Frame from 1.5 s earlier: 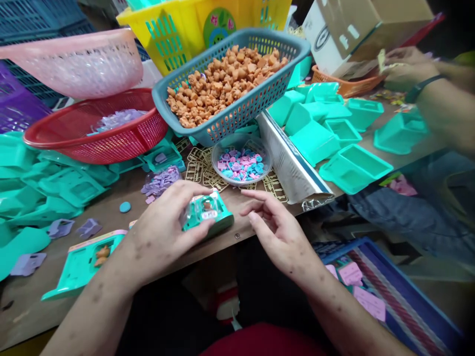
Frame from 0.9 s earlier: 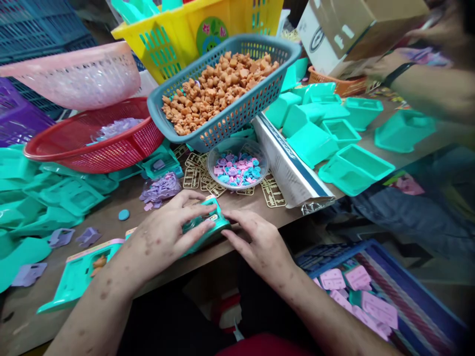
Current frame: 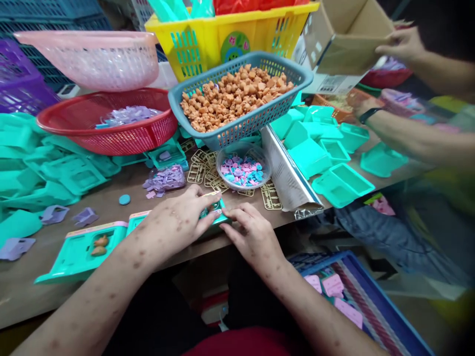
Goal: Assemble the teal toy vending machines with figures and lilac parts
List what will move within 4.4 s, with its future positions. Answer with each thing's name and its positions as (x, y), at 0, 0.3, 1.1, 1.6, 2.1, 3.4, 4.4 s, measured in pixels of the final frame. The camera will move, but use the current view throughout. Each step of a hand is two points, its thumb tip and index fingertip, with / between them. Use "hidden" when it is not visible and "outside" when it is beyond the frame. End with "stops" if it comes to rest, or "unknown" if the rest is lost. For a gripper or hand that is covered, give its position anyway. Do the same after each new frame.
teal toy vending machine: (138, 223) (138, 223) (152, 233) (144, 235) (159, 235) stops
left hand: (218, 213)/(221, 197) (202, 202)/(208, 180) (141, 249)/(150, 208) (146, 243)/(143, 199) (163, 240)/(170, 218) (159, 247)/(172, 221) (162, 243)/(172, 226)
right hand: (224, 225)/(222, 217) (227, 227)/(223, 209) (131, 249)/(160, 240) (165, 227)/(160, 218) (187, 233)/(175, 220) (172, 237)/(172, 220) (169, 242)/(170, 224)

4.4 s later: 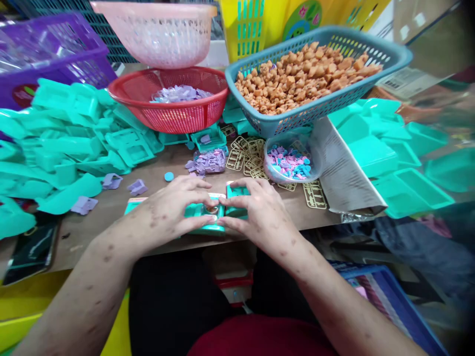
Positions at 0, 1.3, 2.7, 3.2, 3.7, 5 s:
teal toy vending machine: (135, 207) (135, 207) (135, 207) (135, 207) (135, 207) (135, 225)
clear plastic window cover: hidden hidden hidden hidden (163, 44) (139, 221)
left hand: (216, 221)/(221, 207) (181, 95)/(184, 95) (89, 89)/(117, 86) (213, 100)/(212, 93) (173, 53)/(175, 56) (137, 244)/(152, 216)
right hand: (218, 221)/(218, 204) (235, 217)/(230, 207) (215, 234)/(209, 215) unknown

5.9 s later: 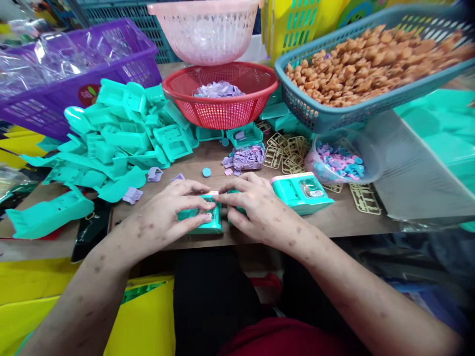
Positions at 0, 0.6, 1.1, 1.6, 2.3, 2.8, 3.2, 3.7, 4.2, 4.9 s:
teal toy vending machine: (199, 215) (202, 213) (198, 214) (198, 218) (208, 219) stops
small lilac tab: hidden hidden hidden hidden hidden hidden hidden (272, 151) (321, 242) (245, 193)
small lilac tab: hidden hidden hidden hidden hidden hidden hidden hidden (329, 240) (305, 260)
left hand: (210, 219)/(216, 213) (216, 215)/(213, 195) (210, 208)/(211, 192) (215, 205)/(210, 189) (264, 152)/(258, 148) (267, 166)/(266, 155) (268, 166)/(261, 159) (283, 159)/(271, 159) (316, 252)/(327, 248) (247, 195)/(247, 194)
right hand: (228, 207)/(212, 200) (226, 210)/(214, 203) (226, 209)/(213, 203) (221, 207)/(216, 201) (305, 341)/(278, 306) (300, 299)/(279, 281) (296, 294)/(277, 281) (308, 302)/(288, 287) (337, 243)/(321, 228) (306, 256)/(296, 251)

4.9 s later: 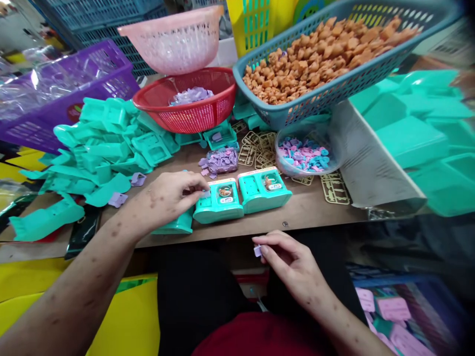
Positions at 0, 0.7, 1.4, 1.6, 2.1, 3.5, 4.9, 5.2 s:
small lilac tab: (258, 251) (234, 252) (230, 246) (231, 246) (235, 235) (253, 180) (248, 182) (248, 182)
left hand: (205, 193)/(209, 193) (204, 192)/(206, 194) (210, 195)/(205, 198) (210, 195)/(205, 200) (204, 197)/(210, 181) (253, 181)/(250, 182) (224, 153)/(227, 152) (226, 155)/(226, 158)
right hand: (260, 247)/(252, 243) (240, 250)/(231, 208) (241, 245)/(225, 197) (241, 245)/(224, 197) (235, 231)/(231, 206) (260, 202)/(261, 177) stops

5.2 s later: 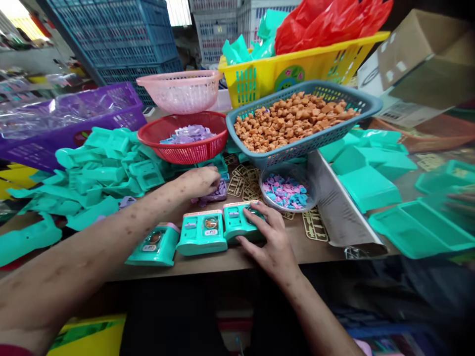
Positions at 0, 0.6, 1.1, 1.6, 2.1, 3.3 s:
small lilac tab: hidden (196, 186) (124, 239) (130, 238) (132, 238) (135, 239)
left hand: (216, 186)/(216, 188) (202, 183)/(206, 177) (126, 239)/(127, 237) (128, 240)/(133, 237) (131, 239)/(129, 241) (135, 238)/(131, 244)
right hand: (242, 235)/(242, 210) (242, 234)/(241, 210) (158, 282)/(154, 239) (148, 264)/(152, 232) (147, 264)/(155, 231) (144, 267)/(155, 232)

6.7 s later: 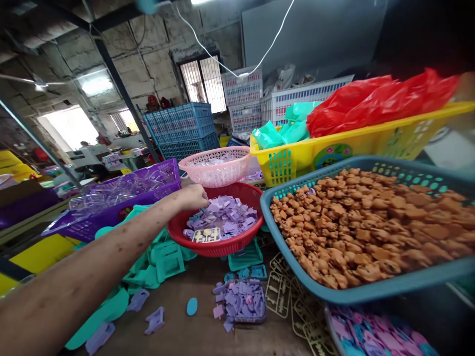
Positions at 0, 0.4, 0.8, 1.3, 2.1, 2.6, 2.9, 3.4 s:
left hand: (210, 204)/(206, 206) outside unknown

